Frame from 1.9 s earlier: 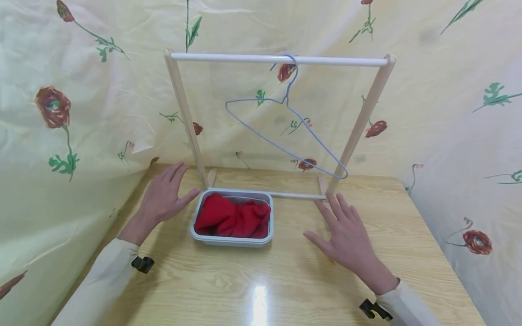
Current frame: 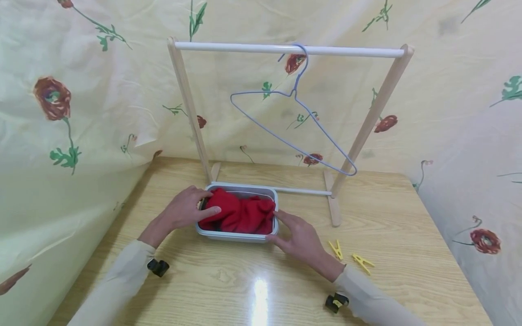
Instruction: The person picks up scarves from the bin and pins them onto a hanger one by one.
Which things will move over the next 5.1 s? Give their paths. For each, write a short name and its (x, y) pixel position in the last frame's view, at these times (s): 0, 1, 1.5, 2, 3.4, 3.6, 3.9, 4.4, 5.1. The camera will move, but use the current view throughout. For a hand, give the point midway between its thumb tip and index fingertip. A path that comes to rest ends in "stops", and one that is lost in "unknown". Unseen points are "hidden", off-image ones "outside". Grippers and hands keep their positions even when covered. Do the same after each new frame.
red scarf: (237, 214) (238, 213) (240, 213) (240, 213) (236, 210) (236, 210) (235, 209) (232, 204) (231, 192)
left hand: (225, 203) (237, 209) (242, 206) (241, 211) (237, 200) (236, 200) (234, 197) (231, 186) (226, 162)

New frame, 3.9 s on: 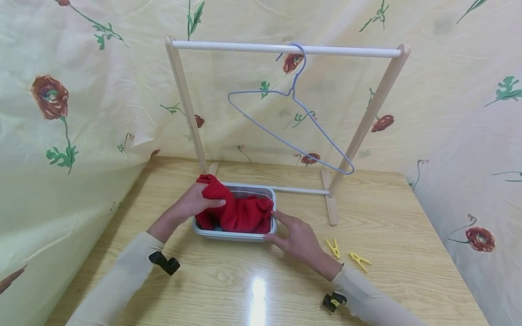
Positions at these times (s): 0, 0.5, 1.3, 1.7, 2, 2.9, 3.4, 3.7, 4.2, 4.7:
red scarf: (233, 208) (231, 203) (229, 192) (230, 184) (231, 179) (231, 171) (230, 172) (229, 173) stops
left hand: (232, 197) (229, 185) (224, 161) (225, 151) (224, 140) (219, 127) (217, 129) (217, 130) stops

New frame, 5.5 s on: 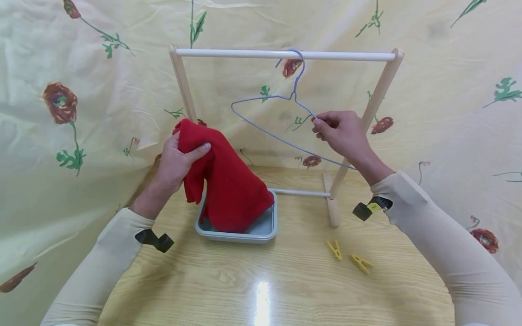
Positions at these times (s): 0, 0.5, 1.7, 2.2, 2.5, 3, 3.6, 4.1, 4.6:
red scarf: (227, 177) (226, 177) (228, 175) (233, 170) (236, 169) (244, 165) (267, 166) (278, 173) (285, 182)
blue wire hanger: (294, 99) (297, 88) (326, 104) (316, 133) (315, 140) (308, 157) (302, 157) (302, 154) (302, 147)
left hand: (215, 137) (214, 137) (213, 134) (215, 126) (217, 123) (225, 107) (253, 109) (275, 119) (281, 136)
right hand: (322, 121) (329, 109) (361, 129) (349, 155) (348, 163) (341, 179) (329, 181) (323, 178) (324, 175)

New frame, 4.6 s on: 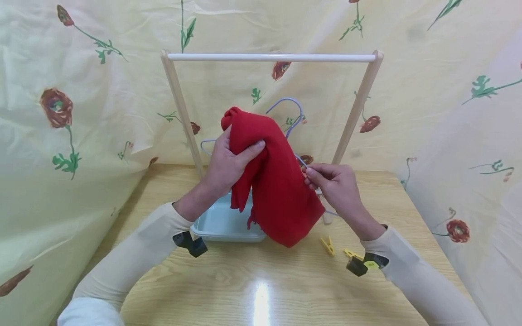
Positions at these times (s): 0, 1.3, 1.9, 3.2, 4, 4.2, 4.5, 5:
red scarf: (274, 178) (269, 182) (274, 182) (268, 191) (275, 205) (277, 208) (277, 204) (269, 187)
blue wire hanger: (290, 145) (287, 129) (285, 130) (280, 128) (271, 133) (270, 133) (271, 134) (264, 143)
left hand: (269, 135) (258, 146) (255, 136) (243, 146) (295, 183) (302, 195) (300, 189) (289, 152)
right hand: (313, 172) (315, 157) (315, 158) (312, 153) (307, 156) (307, 156) (307, 158) (304, 165)

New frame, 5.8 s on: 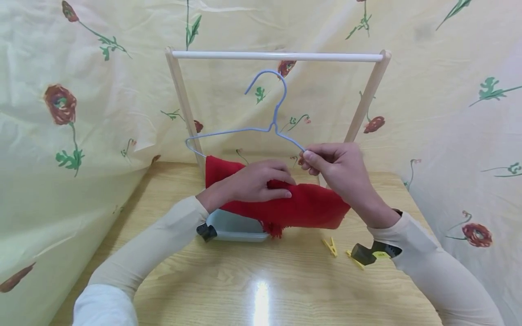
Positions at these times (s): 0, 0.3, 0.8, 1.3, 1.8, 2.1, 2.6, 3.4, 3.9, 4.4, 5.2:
blue wire hanger: (273, 130) (270, 134) (270, 134) (268, 137) (260, 155) (260, 157) (272, 138) (272, 145) (267, 151) (275, 133) (273, 128)
left hand: (302, 194) (312, 190) (317, 192) (309, 196) (305, 180) (300, 169) (306, 191) (296, 199) (292, 173) (298, 188) (307, 187)
right hand: (310, 154) (307, 156) (310, 156) (307, 160) (303, 174) (302, 177) (311, 162) (312, 166) (307, 173) (312, 158) (311, 152)

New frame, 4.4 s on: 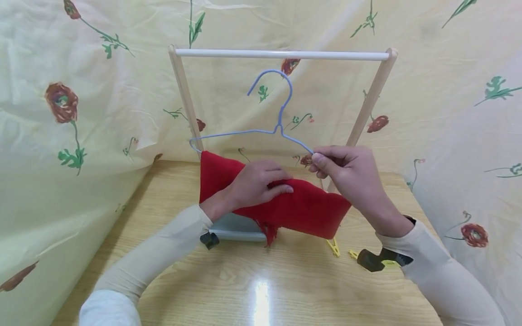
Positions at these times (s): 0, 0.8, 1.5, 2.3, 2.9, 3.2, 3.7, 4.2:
left hand: (302, 188) (311, 187) (318, 180) (317, 192) (310, 189) (284, 181) (265, 186) (263, 184)

